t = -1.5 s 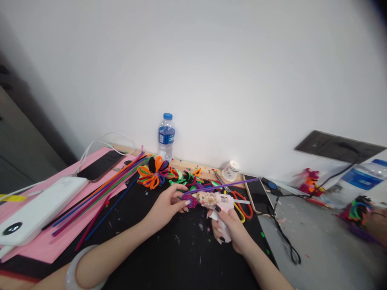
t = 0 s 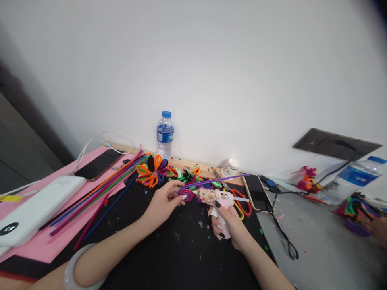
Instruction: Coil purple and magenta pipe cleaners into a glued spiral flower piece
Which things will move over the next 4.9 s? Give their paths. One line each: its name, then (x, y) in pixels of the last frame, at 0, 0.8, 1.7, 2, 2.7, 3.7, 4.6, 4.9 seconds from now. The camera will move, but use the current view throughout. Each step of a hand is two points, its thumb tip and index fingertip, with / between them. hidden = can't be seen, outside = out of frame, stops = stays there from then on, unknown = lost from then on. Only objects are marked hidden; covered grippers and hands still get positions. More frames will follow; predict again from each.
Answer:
pink hot glue gun: (222, 201) (222, 201) (221, 201) (220, 201) (220, 202) (220, 202) (223, 202) (232, 199)
right hand: (218, 204)/(212, 213) (216, 202)/(212, 212) (215, 203)/(212, 213) (214, 203)/(212, 214) (215, 204)/(212, 214) (214, 205)/(215, 214) (217, 202)/(214, 214) (225, 200)/(221, 204)

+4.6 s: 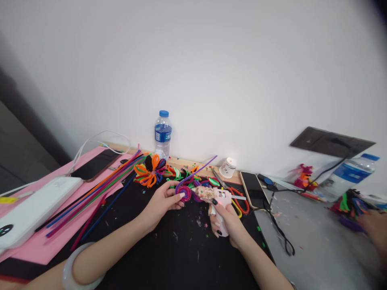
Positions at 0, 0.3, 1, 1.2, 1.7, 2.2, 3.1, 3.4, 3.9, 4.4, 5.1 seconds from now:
purple and magenta pipe cleaner spiral: (184, 193) (184, 193) (186, 194) (186, 195) (193, 210) (194, 213) (191, 207) (191, 207) (191, 206) (191, 205) (190, 203)
pink hot glue gun: (220, 200) (230, 197) (297, 198) (291, 204) (285, 208) stops
left hand: (186, 194)/(182, 186) (187, 195)/(182, 186) (189, 195)/(183, 184) (189, 196)/(184, 184) (196, 211)/(195, 199) (194, 214)/(196, 203) (192, 208)/(193, 198) (191, 207)/(193, 199) (191, 207)/(193, 198) (191, 205)/(193, 196) (191, 204)/(192, 195)
right hand: (215, 200)/(212, 212) (222, 198)/(218, 203) (289, 207)/(299, 205) (286, 212)/(295, 210) (255, 196)/(249, 185) (218, 207)/(210, 208) (217, 210)/(210, 207) (217, 211)/(209, 208) (216, 213)/(207, 209) (214, 213)/(204, 210) (211, 216)/(202, 209)

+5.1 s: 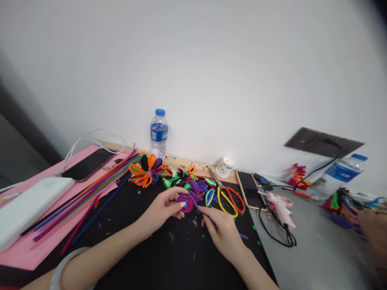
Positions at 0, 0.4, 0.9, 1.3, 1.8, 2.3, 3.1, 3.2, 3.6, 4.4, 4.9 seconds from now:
right hand: (207, 217)/(198, 209) (202, 220)/(195, 217) (199, 222)/(198, 234) (193, 223)/(192, 232) (190, 225)/(193, 228) (190, 225)/(194, 226) (190, 225)/(194, 228) (190, 224)/(194, 228) (190, 224)/(191, 227) (189, 225)/(192, 227) (189, 221)/(192, 226)

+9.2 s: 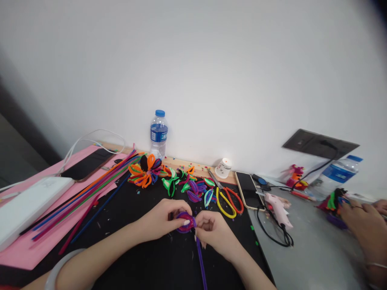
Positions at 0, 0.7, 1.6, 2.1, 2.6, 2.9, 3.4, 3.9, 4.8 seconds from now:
purple and magenta pipe cleaner spiral: (186, 222) (184, 213) (180, 203) (178, 197) (178, 196) (177, 198) (177, 200) (182, 208) (183, 208)
pink hot glue gun: (278, 207) (278, 207) (278, 207) (278, 207) (281, 204) (282, 203) (265, 194) (222, 208) (220, 208)
left hand: (188, 221)/(191, 219) (187, 209)/(187, 206) (183, 199)/(182, 195) (179, 193)/(178, 188) (179, 194)/(178, 189) (179, 194)/(178, 189) (179, 196)/(178, 192) (184, 202)/(183, 198) (185, 202)/(185, 199)
right hand: (192, 232)/(194, 231) (211, 213)/(206, 206) (216, 208)/(211, 192) (248, 194)/(250, 182) unknown

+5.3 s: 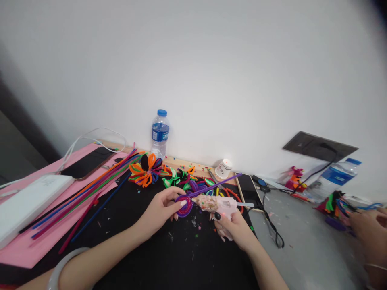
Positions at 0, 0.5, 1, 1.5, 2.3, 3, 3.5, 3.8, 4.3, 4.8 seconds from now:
right hand: (216, 213)/(215, 217) (217, 214)/(214, 213) (217, 216)/(217, 216) (217, 218)/(214, 212) stops

